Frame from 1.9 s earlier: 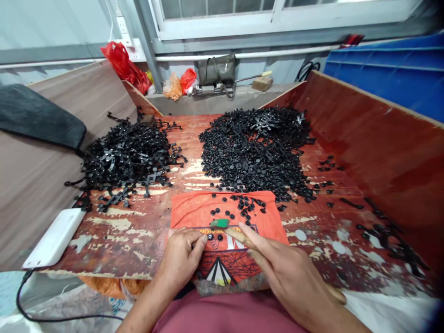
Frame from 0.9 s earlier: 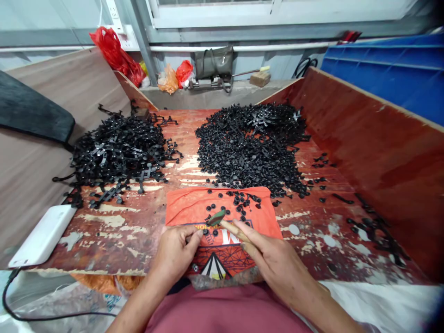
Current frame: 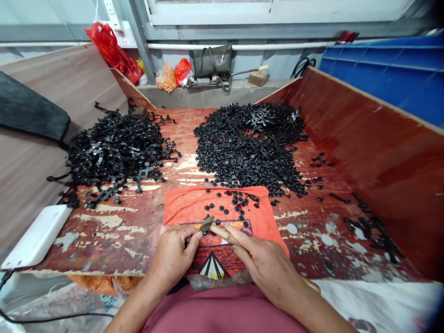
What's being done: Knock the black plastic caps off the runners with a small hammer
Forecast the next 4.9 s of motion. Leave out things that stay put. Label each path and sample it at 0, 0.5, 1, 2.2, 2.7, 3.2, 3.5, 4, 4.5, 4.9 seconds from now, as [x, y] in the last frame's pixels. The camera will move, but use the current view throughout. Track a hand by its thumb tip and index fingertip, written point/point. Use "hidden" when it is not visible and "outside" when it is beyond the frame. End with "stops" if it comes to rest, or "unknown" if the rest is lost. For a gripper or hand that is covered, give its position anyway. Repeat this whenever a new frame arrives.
small hammer with green head and wooden handle: [237, 242] [248, 237] [238, 243] [246, 234] [246, 234] [246, 235] [250, 231] [250, 232] [246, 235] [244, 233]
black plastic runner with caps: [197, 236] [198, 234] [197, 235] [198, 216] stops
left hand: [200, 232]/[196, 249] [199, 232]/[192, 248] [200, 231]/[195, 247] [210, 217]/[197, 213] [208, 218]/[197, 213] [210, 218]/[197, 214] stops
right hand: [237, 246]/[224, 225] [247, 244]/[232, 219] [240, 247]/[226, 223] [250, 236]/[236, 218] [250, 237]/[235, 218] [249, 238]/[235, 218] [254, 237]/[241, 212] [254, 238]/[240, 213] [252, 241]/[237, 217] [244, 240]/[232, 215]

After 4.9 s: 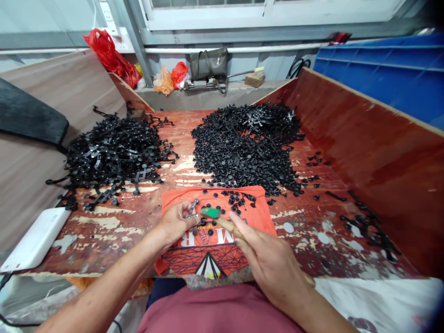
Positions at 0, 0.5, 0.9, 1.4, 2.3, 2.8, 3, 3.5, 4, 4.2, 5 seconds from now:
small hammer with green head and wooden handle: [239, 233] [246, 236] [234, 238] [249, 220] [220, 218] [208, 215] [210, 219] [210, 208] [207, 208] [199, 211] [223, 212]
black plastic runner with caps: [194, 216] [195, 217] [194, 220] [186, 217] [205, 251] [163, 250] [144, 266] [146, 231] [161, 211] [151, 222] [164, 231]
left hand: [208, 219]/[196, 216] [206, 220]/[195, 216] [206, 219]/[194, 217] [194, 213]/[189, 213] [199, 237]/[197, 218] [167, 237]/[166, 224] [153, 241]/[161, 241] [148, 217]/[153, 213] [164, 203]/[159, 193] [158, 212]/[156, 199] [176, 214]/[171, 217]
right hand: [239, 240]/[227, 215] [244, 238]/[232, 212] [236, 240]/[225, 217] [246, 228]/[232, 209] [215, 229]/[214, 235] [208, 218]/[206, 221] [209, 219]/[205, 221] [210, 211]/[207, 212] [207, 212]/[204, 216] [200, 214]/[197, 217] [224, 216]/[219, 218]

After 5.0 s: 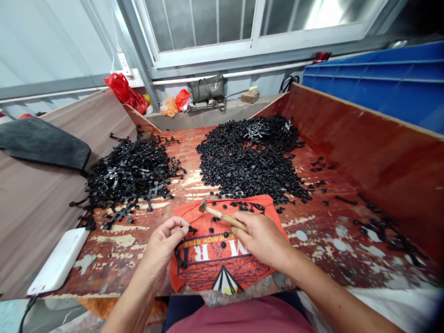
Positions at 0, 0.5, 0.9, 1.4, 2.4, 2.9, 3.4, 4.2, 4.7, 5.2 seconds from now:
small hammer with green head and wooden handle: [234, 223] [256, 234] [253, 238] [254, 239] [250, 230] [248, 229] [241, 233] [218, 234] [227, 230] [227, 232]
black plastic runner with caps: [181, 244] [205, 235] [202, 238] [204, 237] [204, 238] [203, 237] [200, 232] [162, 237] [170, 238] [168, 236]
left hand: [191, 227]/[187, 230] [209, 225]/[208, 232] [209, 225]/[207, 231] [211, 225]/[209, 232] [206, 224]/[207, 232] [203, 227]/[204, 230] [200, 223]/[202, 221] [169, 224]/[166, 225] [170, 224]/[172, 222] [177, 229]/[175, 225]
right hand: [236, 227]/[232, 229] [261, 241]/[260, 247] [254, 241]/[246, 241] [254, 242]/[239, 230] [254, 235]/[236, 215] [251, 239]/[236, 218] [245, 238]/[229, 218] [220, 235]/[205, 223] [230, 235]/[212, 221] [228, 234]/[209, 219]

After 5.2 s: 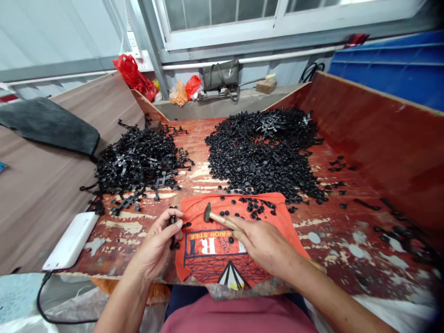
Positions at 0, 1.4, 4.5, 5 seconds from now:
small hammer with green head and wooden handle: [236, 228] [252, 234] hidden hidden
black plastic runner with caps: [175, 228] [198, 222] hidden hidden
black plastic runner with caps: hidden hidden [253, 154] [232, 183]
left hand: [185, 221]/[181, 216] [214, 215]/[204, 212] [257, 159]/[254, 149] [232, 185]/[234, 166]
right hand: [236, 230]/[217, 213] [254, 236]/[236, 217] unknown

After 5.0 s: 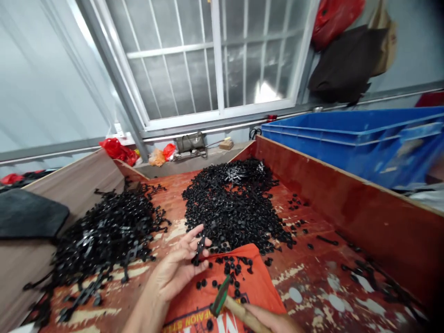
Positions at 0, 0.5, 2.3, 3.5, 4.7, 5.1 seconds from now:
small hammer with green head and wooden handle: hidden hidden outside [262, 331] [249, 329] [250, 319]
black plastic runner with caps: [200, 248] [174, 298] [193, 313] [202, 325] [204, 325] [205, 328]
left hand: [198, 252]/[202, 227] [178, 292]/[184, 294] [205, 316]/outside [198, 305]/outside [206, 307]/outside [207, 308]/outside

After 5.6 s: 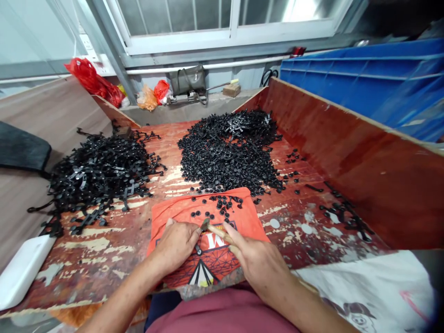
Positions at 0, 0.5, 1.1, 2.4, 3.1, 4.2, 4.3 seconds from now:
small hammer with green head and wooden handle: [233, 240] [227, 231] [228, 233] [235, 234] [215, 228] [216, 210] hidden
black plastic runner with caps: [198, 240] [214, 243] [202, 235] [184, 224] [180, 227] [168, 225] [157, 234]
left hand: [200, 229]/[194, 246] [213, 242]/[220, 241] [204, 223]/[206, 227] [189, 211]/[179, 228] [187, 209]/[188, 224] [175, 210]/[173, 225] [160, 220]/[159, 234]
right hand: [237, 244]/[225, 221] [215, 241]/[213, 236] [216, 239]/[217, 239] [238, 238]/[225, 225] [219, 231]/[207, 211] [214, 217]/[210, 216] unknown

